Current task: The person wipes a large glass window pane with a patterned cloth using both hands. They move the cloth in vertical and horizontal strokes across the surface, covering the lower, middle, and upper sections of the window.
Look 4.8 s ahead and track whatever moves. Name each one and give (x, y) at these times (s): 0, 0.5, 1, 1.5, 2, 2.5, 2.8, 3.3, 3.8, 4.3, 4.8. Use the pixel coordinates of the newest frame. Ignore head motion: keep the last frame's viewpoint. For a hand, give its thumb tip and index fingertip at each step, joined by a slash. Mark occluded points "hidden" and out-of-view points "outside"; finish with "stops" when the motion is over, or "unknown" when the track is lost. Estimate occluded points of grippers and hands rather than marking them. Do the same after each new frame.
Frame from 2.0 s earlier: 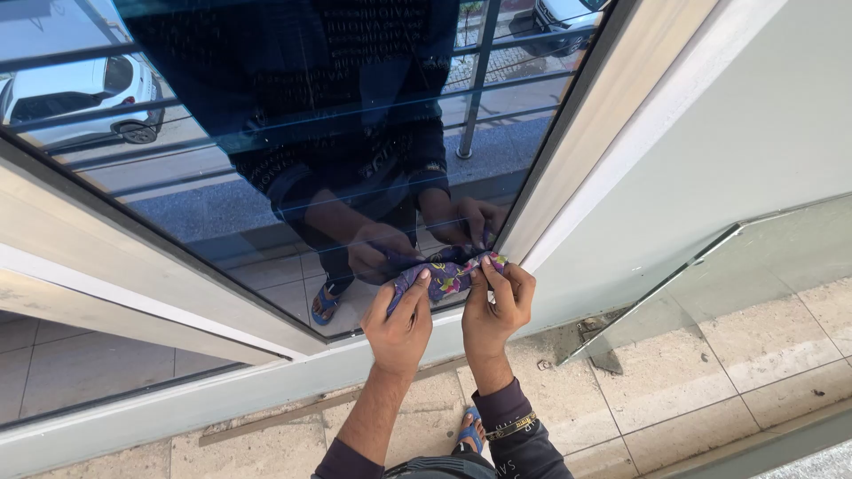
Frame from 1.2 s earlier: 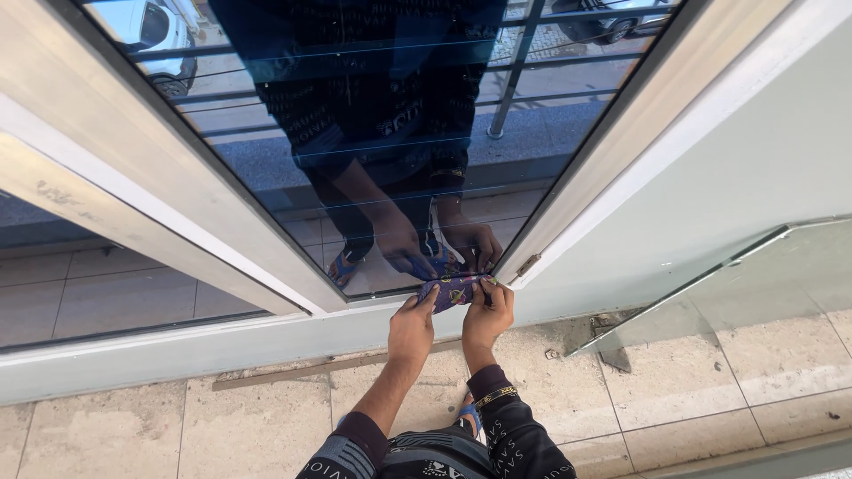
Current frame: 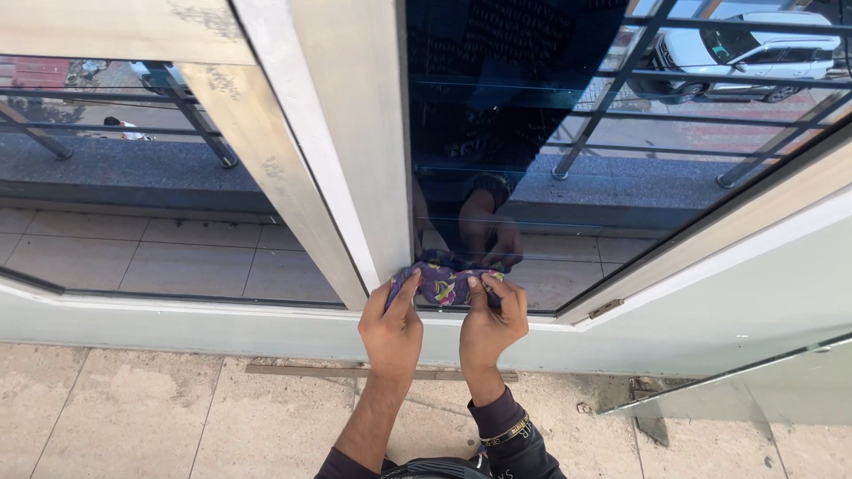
purple floral cloth: (443, 286) (460, 225) (458, 296) (497, 234) (473, 275) (484, 287) (520, 188) (502, 252) (507, 304) (699, 152) (568, 273)
left hand: (405, 297)/(415, 272) (410, 236)/(413, 211) (420, 309)/(427, 289) (448, 241)/(449, 223) (438, 287)/(439, 272) (440, 296)/(451, 274) (458, 192)/(460, 164) (450, 262)/(465, 240) (473, 316)/(482, 293) (606, 175)/(633, 134) (510, 292)/(537, 260)
right hand: (473, 279)/(482, 277) (504, 217)/(518, 212) (481, 290)/(488, 291) (543, 228)/(559, 220) (495, 268)/(501, 268) (516, 279)/(524, 276) (583, 180)/(610, 168) (538, 244)/(546, 235) (541, 299)/(545, 297) (763, 141)/(821, 117) (594, 267)/(612, 262)

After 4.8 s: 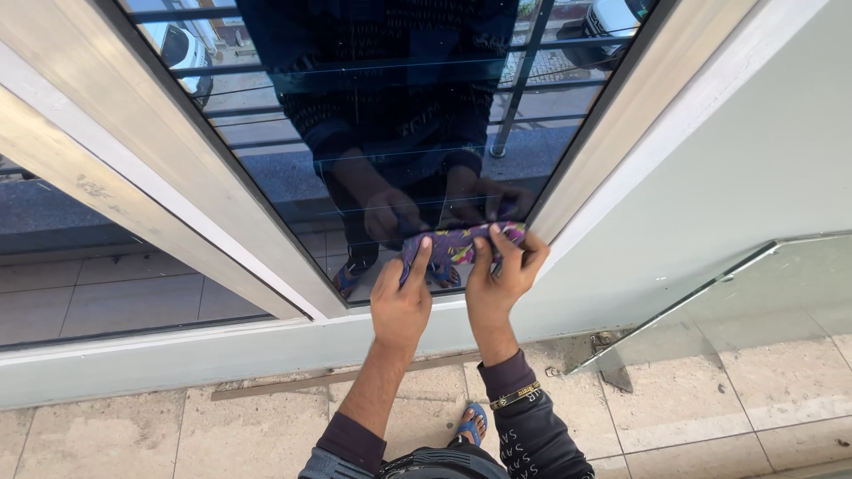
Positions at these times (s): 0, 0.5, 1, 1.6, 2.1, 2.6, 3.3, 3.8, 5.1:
purple floral cloth: (458, 246) (455, 299) (525, 142) (504, 26) (496, 66) hidden hidden hidden hidden
left hand: (414, 274)/(426, 239) (426, 317)/(431, 289) (446, 192)/(465, 151) (384, 72)/outside (458, 114)/(492, 68) unknown
right hand: (479, 237)/(491, 229) (482, 290)/(483, 283) (577, 125)/(649, 100) (492, 60)/outside (529, 99)/(589, 33) unknown

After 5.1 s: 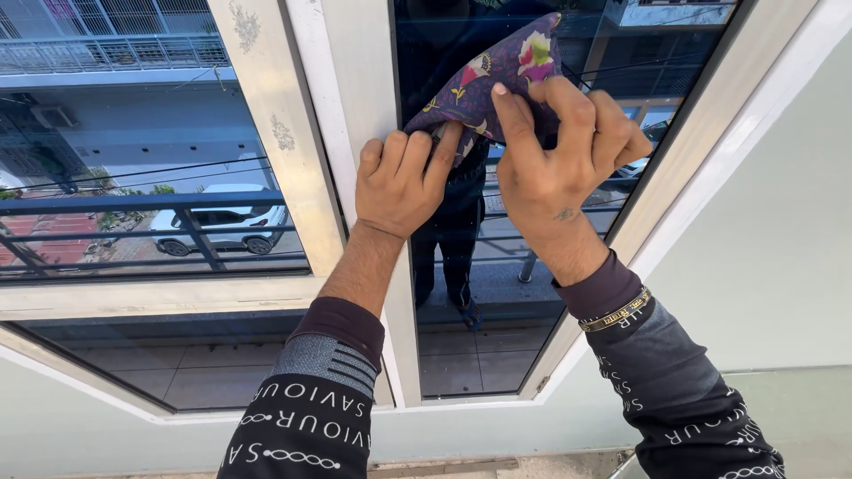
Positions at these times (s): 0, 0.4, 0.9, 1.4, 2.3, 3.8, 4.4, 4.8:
purple floral cloth: (486, 87) (487, 87) (446, 66) (420, 79) (413, 4) outside outside outside
left hand: (439, 143)/(452, 117) (446, 148)/(454, 124) (436, 152)/(457, 117) (422, 143)/(434, 122) (445, 148)/(437, 103) outside outside outside
right hand: (511, 101)/(500, 89) (449, 205)/(435, 197) (447, 68)/outside (407, 38)/outside (394, 18)/outside outside outside outside

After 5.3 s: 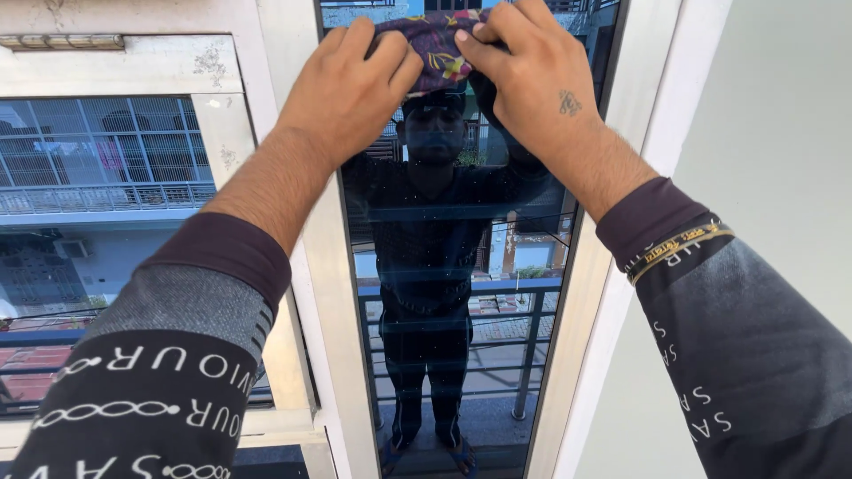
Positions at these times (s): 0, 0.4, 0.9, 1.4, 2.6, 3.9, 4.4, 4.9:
purple floral cloth: (437, 49) outside (538, 5) (555, 2) (532, 280) hidden hidden hidden
right hand: (504, 57)/(473, 42) outside (584, 5)/outside outside (564, 297)/(556, 289) (527, 48)/(532, 43) unknown

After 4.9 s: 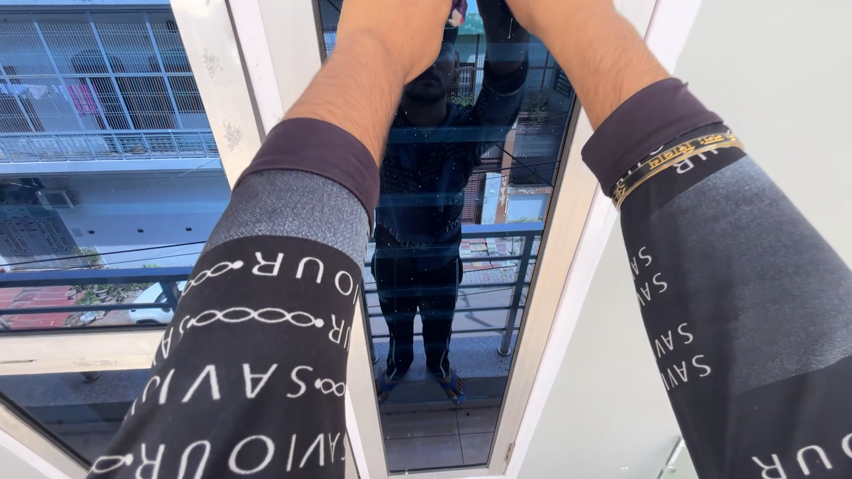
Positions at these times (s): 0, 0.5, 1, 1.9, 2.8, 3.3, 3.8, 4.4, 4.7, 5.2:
purple floral cloth: hidden (454, 83) (446, 194) (432, 203) outside outside outside outside outside outside

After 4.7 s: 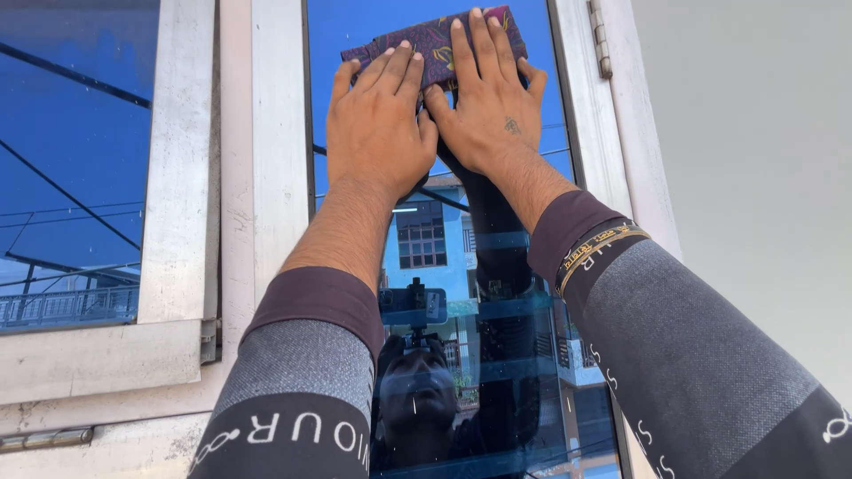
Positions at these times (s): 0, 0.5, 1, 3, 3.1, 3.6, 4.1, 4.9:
purple floral cloth: (433, 49) (432, 49) (416, 44) (364, 168) (370, 147) (382, 138) (442, 156) (448, 225)
left hand: (420, 107)/(415, 53) (411, 101)/(404, 38) (403, 109)/(385, 52) (379, 205)/(359, 157) (375, 195)/(358, 143) (395, 160)/(385, 117) (454, 171)/(459, 160) (504, 239)/(511, 233)
right hand: (439, 91)/(462, 23) (419, 92)/(452, 19) (416, 85)/(408, 29) unknown

